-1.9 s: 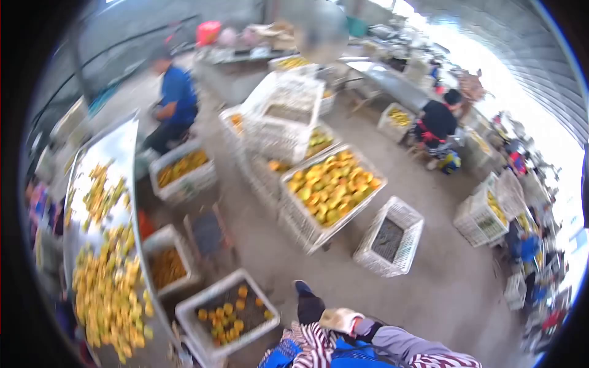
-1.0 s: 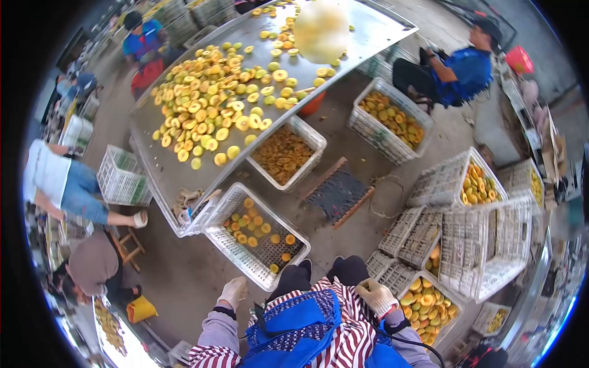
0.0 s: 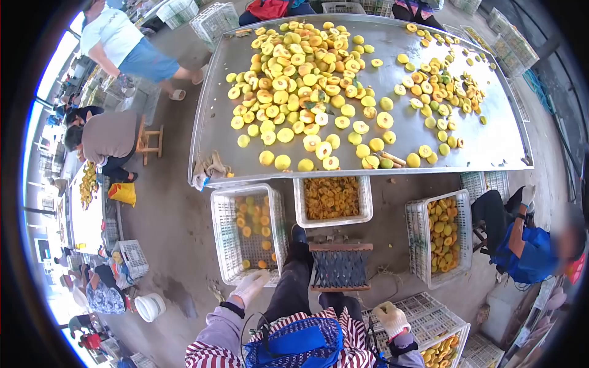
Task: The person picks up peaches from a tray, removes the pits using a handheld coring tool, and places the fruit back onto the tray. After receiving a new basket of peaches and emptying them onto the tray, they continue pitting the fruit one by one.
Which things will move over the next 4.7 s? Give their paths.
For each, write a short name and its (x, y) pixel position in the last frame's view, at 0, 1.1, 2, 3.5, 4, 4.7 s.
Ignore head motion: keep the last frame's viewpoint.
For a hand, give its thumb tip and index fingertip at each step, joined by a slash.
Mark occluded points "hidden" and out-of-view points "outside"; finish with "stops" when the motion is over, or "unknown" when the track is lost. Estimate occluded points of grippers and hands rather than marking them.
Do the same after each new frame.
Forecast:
wooden-handled coring tool: (393, 159) (393, 159) (395, 152) (388, 176) (390, 157) (389, 156)
orange-yellow peach half: (306, 116) (306, 116) (306, 116) (306, 116) (306, 116) (301, 137)
left hand: (267, 277)/(266, 276) (317, 164)/(313, 164) (306, 160)/(303, 169) (347, 176)/(345, 167) (334, 170)/(334, 161) (309, 120)/(304, 111)
right hand: (377, 310)/(380, 308) (373, 192)/(375, 193) (397, 158)/(402, 155) (380, 180)/(379, 177) (385, 158)/(385, 157) (383, 157)/(382, 158)

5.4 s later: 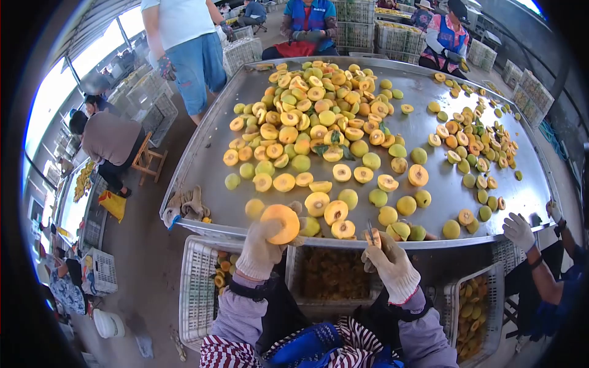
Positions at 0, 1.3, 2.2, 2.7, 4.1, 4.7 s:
wooden-handled coring tool: (374, 239) (359, 282) (369, 242) (373, 223) (268, 290) (236, 305)
orange-yellow peach half: (280, 224) (325, 247) (312, 204) (285, 207) stops
large yellow peach half: (418, 176) (418, 176) (413, 172) (356, 223) (237, 297) (195, 308)
left hand: (278, 222)/(286, 202) (329, 264)/(320, 237) (310, 206)/(294, 190) (333, 229)/(327, 211) (204, 296)/(255, 276) (162, 303)/(216, 286)
right hand: (371, 248)/(367, 239) (361, 284)/(350, 271) (408, 181)/(421, 165) (356, 236)/(366, 212) (265, 308)/(269, 280) (232, 318)/(238, 294)

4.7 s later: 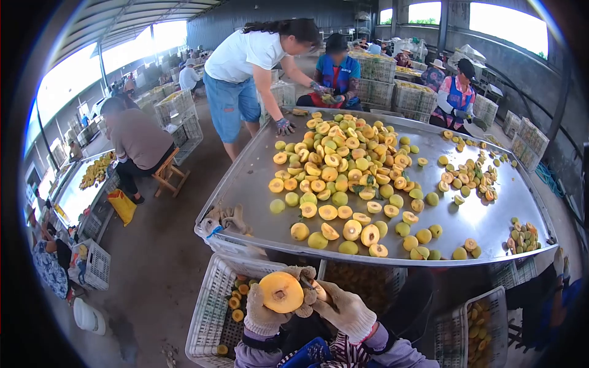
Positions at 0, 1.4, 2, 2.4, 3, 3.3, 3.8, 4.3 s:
wooden-handled coring tool: (318, 290) (402, 280) (393, 279) (396, 283) (396, 286) (395, 286) (404, 292) (409, 293)
large yellow peach half: (281, 292) (405, 247) (414, 242) (423, 240) (423, 246) (428, 244) (435, 245) (438, 243)
left hand: (250, 283)/(303, 272) (366, 249)/(379, 245) (381, 260)/(379, 248) (394, 251)/(392, 244) (381, 260)/(385, 251) (390, 268)/(384, 252) (411, 265)/(410, 254) (417, 273)/(416, 260)
right hand: (315, 302)/(318, 282) (402, 289)/(398, 280) (390, 288)/(399, 279) (390, 292)/(398, 284) (391, 295)/(401, 287) (392, 298)/(398, 288) (398, 299)/(394, 304) (405, 298)/(403, 308)

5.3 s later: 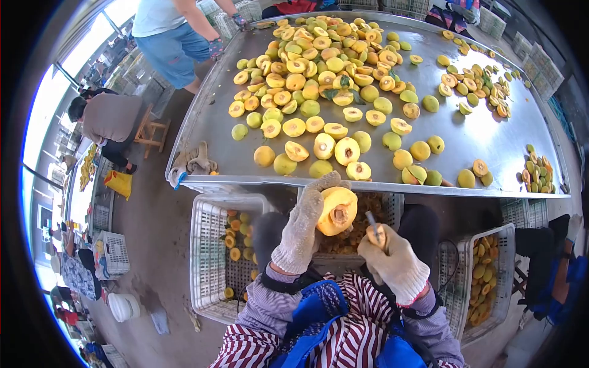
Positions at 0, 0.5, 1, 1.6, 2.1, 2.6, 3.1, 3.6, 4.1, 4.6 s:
wooden-handled coring tool: (376, 234) (360, 239) (362, 248) (354, 216) (372, 239) (330, 266) (304, 245) (284, 242) (325, 248) (368, 220)
large yellow peach half: (336, 211) (254, 219) hidden hidden hidden hidden hidden hidden hidden hidden
left hand: (316, 196)/(334, 180) (239, 212)/(244, 197) (269, 266)/(272, 263) (280, 249)/(282, 252) (275, 258)/(276, 260) (250, 225)/(252, 222) (291, 187)/(290, 176) (292, 193)/(290, 175) (298, 196)/(292, 176) (300, 192)/(294, 174)
right hand: (360, 246)/(362, 244) (351, 252)/(358, 246) (351, 260)/(359, 254) (346, 222)/(352, 219) (361, 245)/(367, 242) (320, 277)/(331, 262) (289, 259)/(301, 245) (274, 258)/(284, 235) (312, 265)/(329, 241) (356, 233)/(363, 217)

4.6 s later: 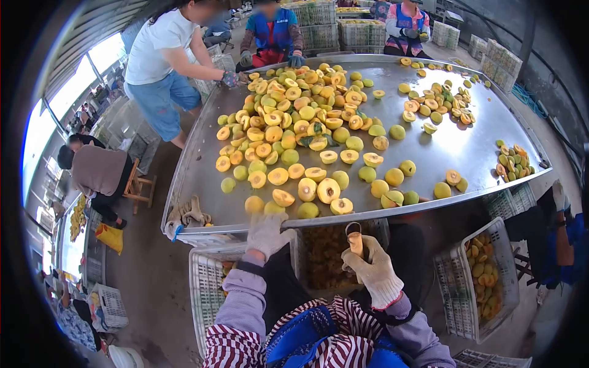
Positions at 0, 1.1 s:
wooden-handled coring tool: (355, 242) (390, 217)
left hand: (292, 232)/(284, 217) (385, 167)/(376, 156)
right hand: (347, 254)/(351, 241) (386, 222)/(383, 216)

